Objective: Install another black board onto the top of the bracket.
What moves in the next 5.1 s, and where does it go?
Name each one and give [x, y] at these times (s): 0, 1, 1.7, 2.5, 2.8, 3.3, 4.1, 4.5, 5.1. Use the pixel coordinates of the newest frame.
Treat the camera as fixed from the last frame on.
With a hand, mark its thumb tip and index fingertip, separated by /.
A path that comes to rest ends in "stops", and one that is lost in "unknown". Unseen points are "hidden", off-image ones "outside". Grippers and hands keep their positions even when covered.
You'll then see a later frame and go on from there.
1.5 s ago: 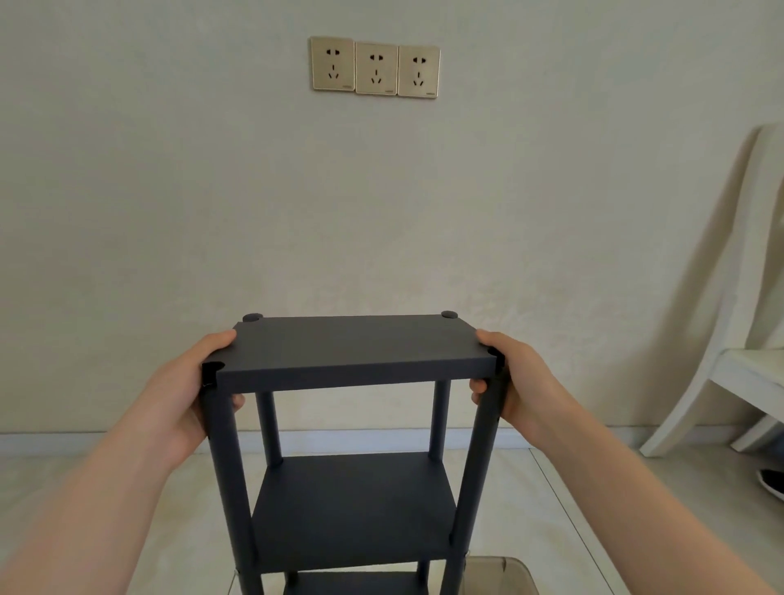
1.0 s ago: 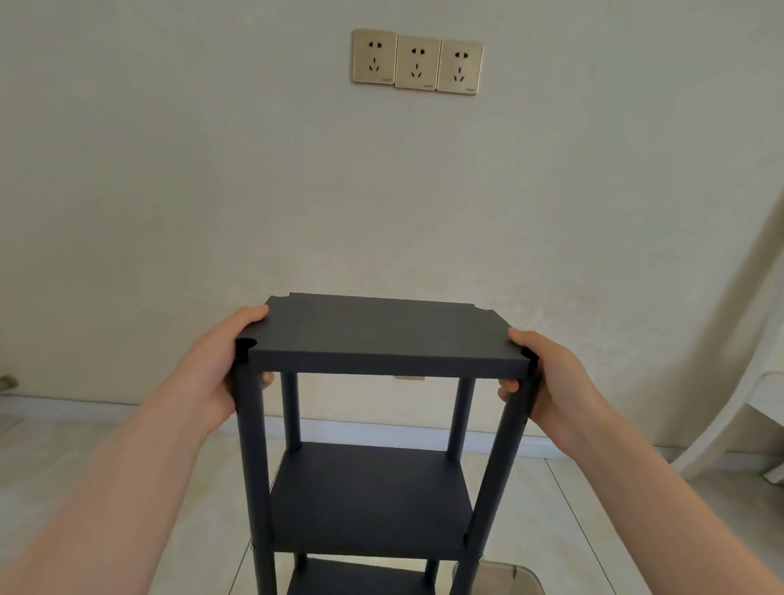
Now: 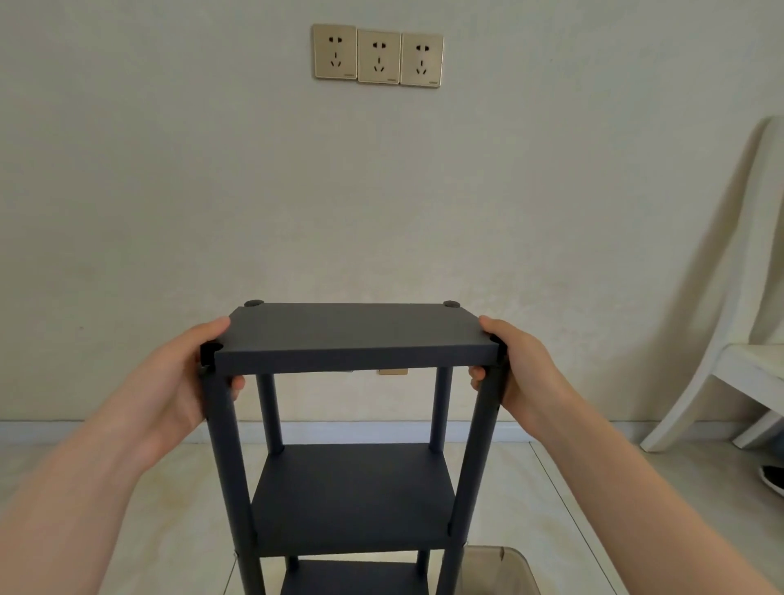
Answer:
black shelf board: [353, 332] [355, 328] [354, 328] [347, 321] [346, 320] [344, 315] [353, 338] [350, 339] [347, 340]
left hand: [233, 318]/[249, 328] [239, 321]/[236, 345] [234, 319]/[236, 343] [235, 304]/[237, 326] [235, 306]/[237, 327] [227, 301]/[233, 321] [247, 335]/[253, 353] [243, 333]/[249, 348] [248, 330]/[244, 344]
right hand: [475, 320]/[468, 339] [470, 327]/[467, 344] [469, 326]/[468, 345] [459, 314]/[464, 330] [459, 309]/[456, 330] [462, 305]/[460, 319] [468, 333]/[463, 341] [468, 332]/[464, 339] [464, 338]/[464, 347]

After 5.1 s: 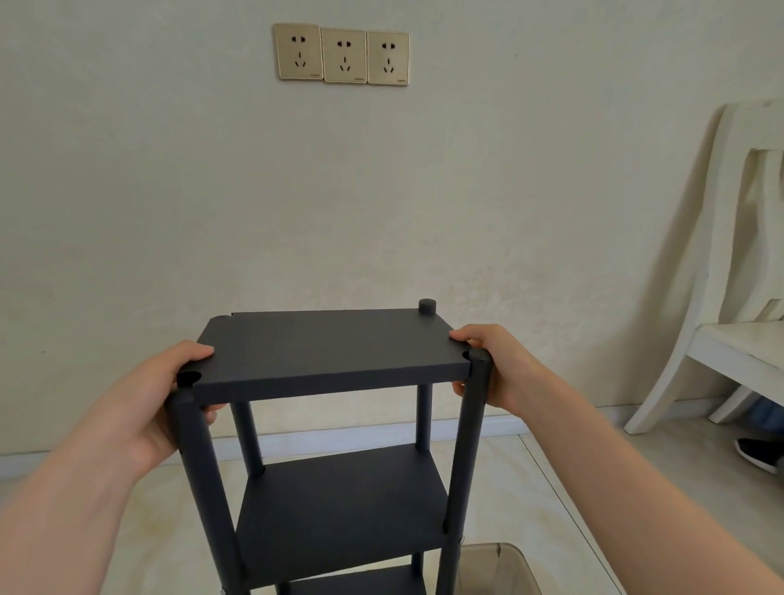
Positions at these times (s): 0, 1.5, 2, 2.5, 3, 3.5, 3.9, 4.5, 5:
black shelf board: [326, 348] [328, 364] [325, 353] [325, 362] [321, 362] [322, 362] [325, 365] [328, 373] [329, 391]
black four-post rack frame: [342, 508] [342, 508] [340, 481] [351, 490] [355, 493] [359, 495] [360, 496] [346, 516] [351, 548]
left hand: [219, 346]/[216, 361] [173, 340]/[198, 369] [261, 396]/[251, 407] [324, 377]/[321, 372] [339, 380]/[326, 361] [341, 379]/[333, 362] [340, 383]/[339, 371] [304, 392]/[313, 367] [272, 406]/[299, 390]
right hand: [447, 338]/[448, 347] [447, 358]/[443, 363] [423, 363]/[409, 365] [428, 379]/[408, 380] [429, 388]/[414, 392] [439, 386]/[421, 394] [455, 367]/[447, 381] [477, 345]/[444, 383] [406, 372]/[396, 394]

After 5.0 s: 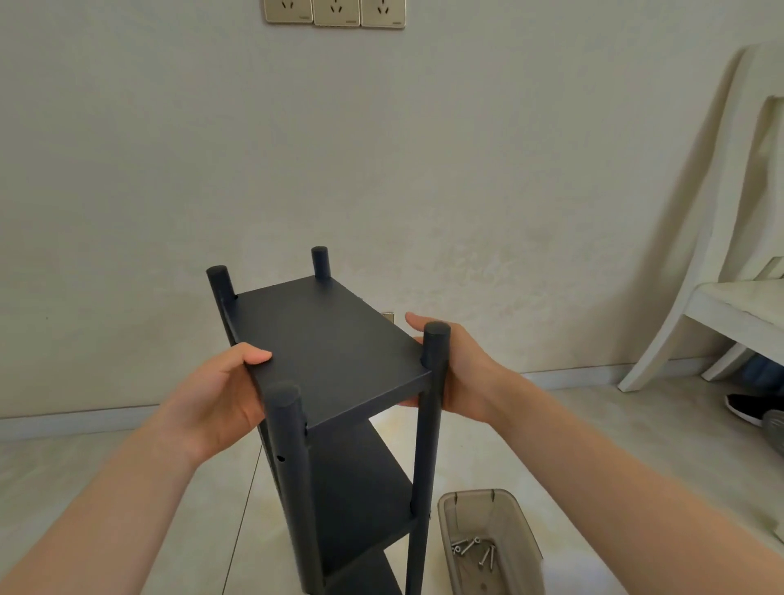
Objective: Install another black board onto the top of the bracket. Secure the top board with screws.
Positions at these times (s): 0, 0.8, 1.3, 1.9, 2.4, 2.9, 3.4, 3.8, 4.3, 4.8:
black shelf board: [327, 346] [321, 338] [329, 310] [327, 324] [329, 323] [329, 329] stops
black four-post rack frame: [352, 487] [332, 476] [330, 446] [330, 458] [330, 458] [334, 451] [336, 445] stops
translucent plastic hardware bin: [490, 550] [490, 550] [490, 550] [490, 550] [490, 550] [490, 550] [490, 556] [472, 583] outside outside
left hand: [272, 359]/[298, 345] [237, 339]/[266, 343] [225, 383]/[220, 385] [300, 350]/[298, 347] [303, 356]/[302, 344] stops
right hand: [403, 327]/[393, 348] [383, 343]/[375, 348] [367, 332]/[353, 338] [365, 346]/[353, 351] [404, 342]/[386, 360] [450, 505]/[449, 514] [454, 588]/outside outside outside outside

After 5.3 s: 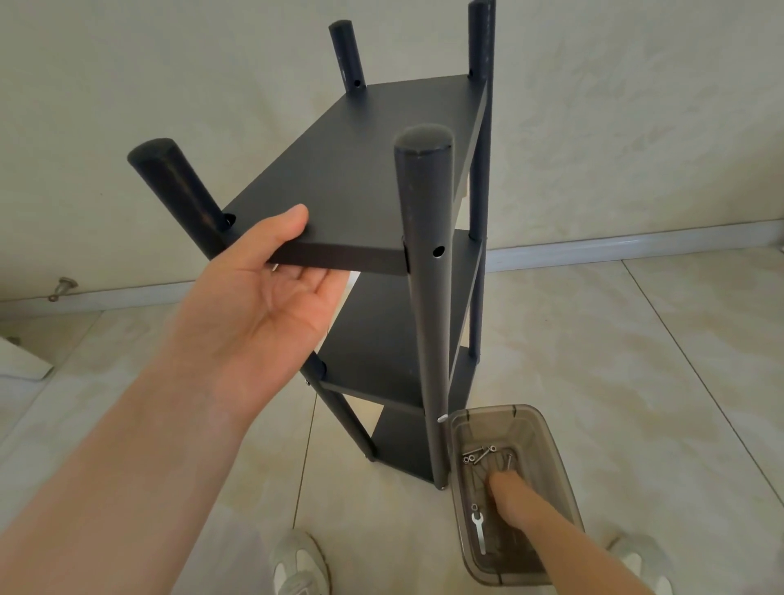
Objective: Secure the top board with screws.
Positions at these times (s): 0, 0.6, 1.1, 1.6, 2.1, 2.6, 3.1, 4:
black shelf board: [358, 164] [353, 154] [349, 155] [347, 134] [352, 134] stops
black four-post rack frame: [387, 331] [373, 342] [373, 358] stops
silver screw: hidden hidden [462, 356] [496, 237] [467, 263] [462, 264] [452, 257] [441, 262]
left hand: [314, 212]/[314, 190] [315, 210]/[321, 188] [322, 209]/[322, 192] [317, 193]/[315, 178] [322, 195]/[320, 180] stops
right hand: [496, 492]/[491, 492] [511, 455]/[507, 454] [472, 339]/[458, 351] [540, 228]/[510, 228] [488, 285]/[485, 277] [466, 282]/[470, 274] [453, 262]/[450, 255] [441, 264]/[441, 252]

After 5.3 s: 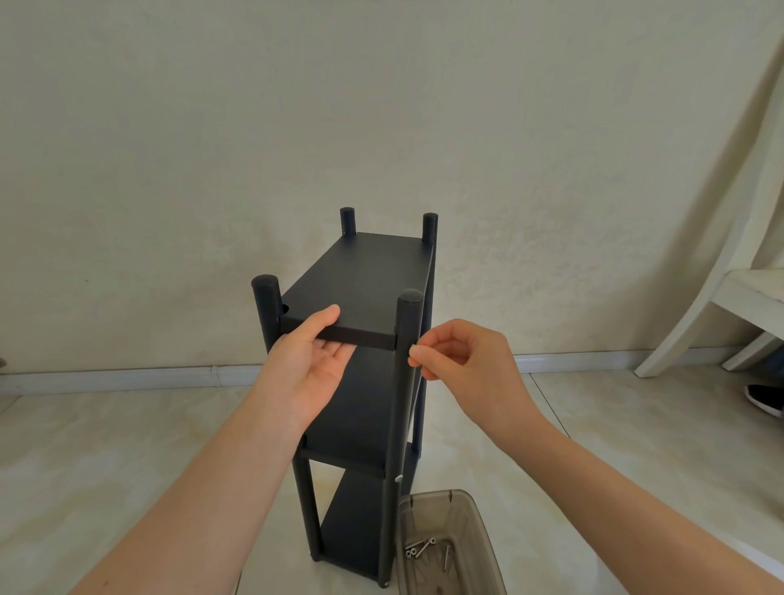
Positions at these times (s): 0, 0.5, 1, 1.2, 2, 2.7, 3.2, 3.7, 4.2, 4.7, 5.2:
black shelf board: [363, 282] [362, 283] [359, 289] [359, 289] [363, 286] [364, 284] [367, 289] [375, 297] stops
black four-post rack frame: [359, 412] [358, 413] [358, 416] [360, 415] [363, 417] [365, 416] [374, 414] [391, 401] [398, 389] [398, 390] [394, 397]
left hand: [342, 311]/[338, 296] [343, 312]/[338, 300] [338, 315]/[332, 302] [351, 318]/[341, 306] [368, 321]/[363, 307] [366, 321]/[361, 310] [365, 320]/[364, 309] [364, 319]/[363, 317] [369, 320]/[373, 326] [367, 321]/[374, 329] [362, 321]/[368, 338]
right hand: [413, 347]/[417, 347] [404, 345]/[411, 276] [395, 349]/[387, 305] [397, 349]/[389, 305] [407, 354]/[399, 305] [434, 363]/[427, 323] [448, 499]/[440, 493] [439, 567]/[433, 552] [410, 552]/[403, 554] [428, 569]/[421, 560] [424, 547]/[423, 551]

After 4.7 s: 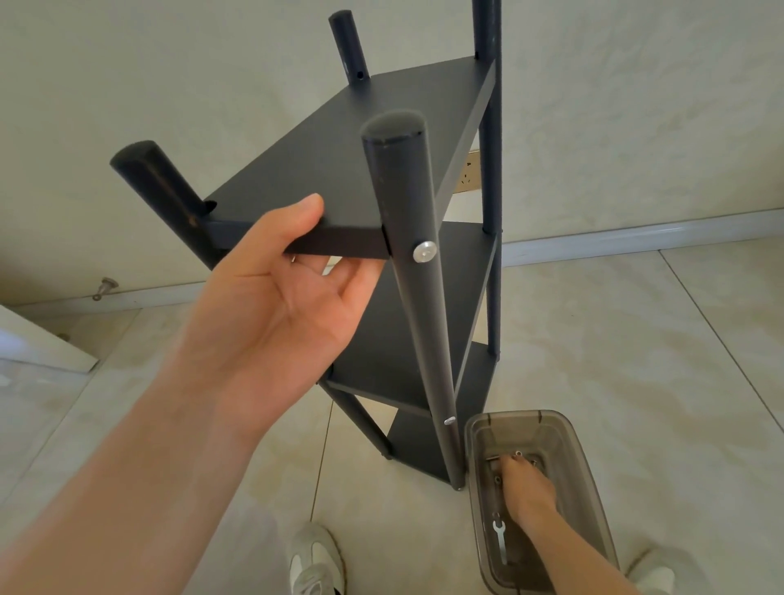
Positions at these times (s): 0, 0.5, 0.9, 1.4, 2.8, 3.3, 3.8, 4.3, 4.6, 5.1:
black shelf board: [341, 155] [339, 151] [336, 140] [318, 136] [292, 123] [178, 147] [99, 225] [55, 340] [80, 384] [205, 410]
black four-post rack frame: [397, 331] [397, 339] [385, 351] [356, 384] [355, 364] [277, 363] [242, 378] [207, 424] [221, 411] [313, 394]
small silver nut: hidden hidden hidden [488, 219] [443, 237] [326, 217] [255, 228] [148, 317] [158, 375] [248, 417]
left hand: [327, 203]/[326, 216] [329, 204]/[324, 236] [336, 207]/[335, 190] [328, 197]/[356, 191] [294, 197]/[324, 184] [166, 207]/[212, 194] [100, 258]/[152, 237] [61, 388]/[104, 362] [93, 449]/[115, 426] [219, 474]/[237, 458]
right hand: [507, 478]/[499, 467] [501, 459]/[499, 462] [535, 343]/[513, 352] [392, 218]/[439, 221] [386, 225]/[394, 253] [257, 208]/[301, 233] [186, 229]/[241, 234] [70, 361]/[156, 324] [99, 432]/[156, 389] [209, 469]/[240, 432]

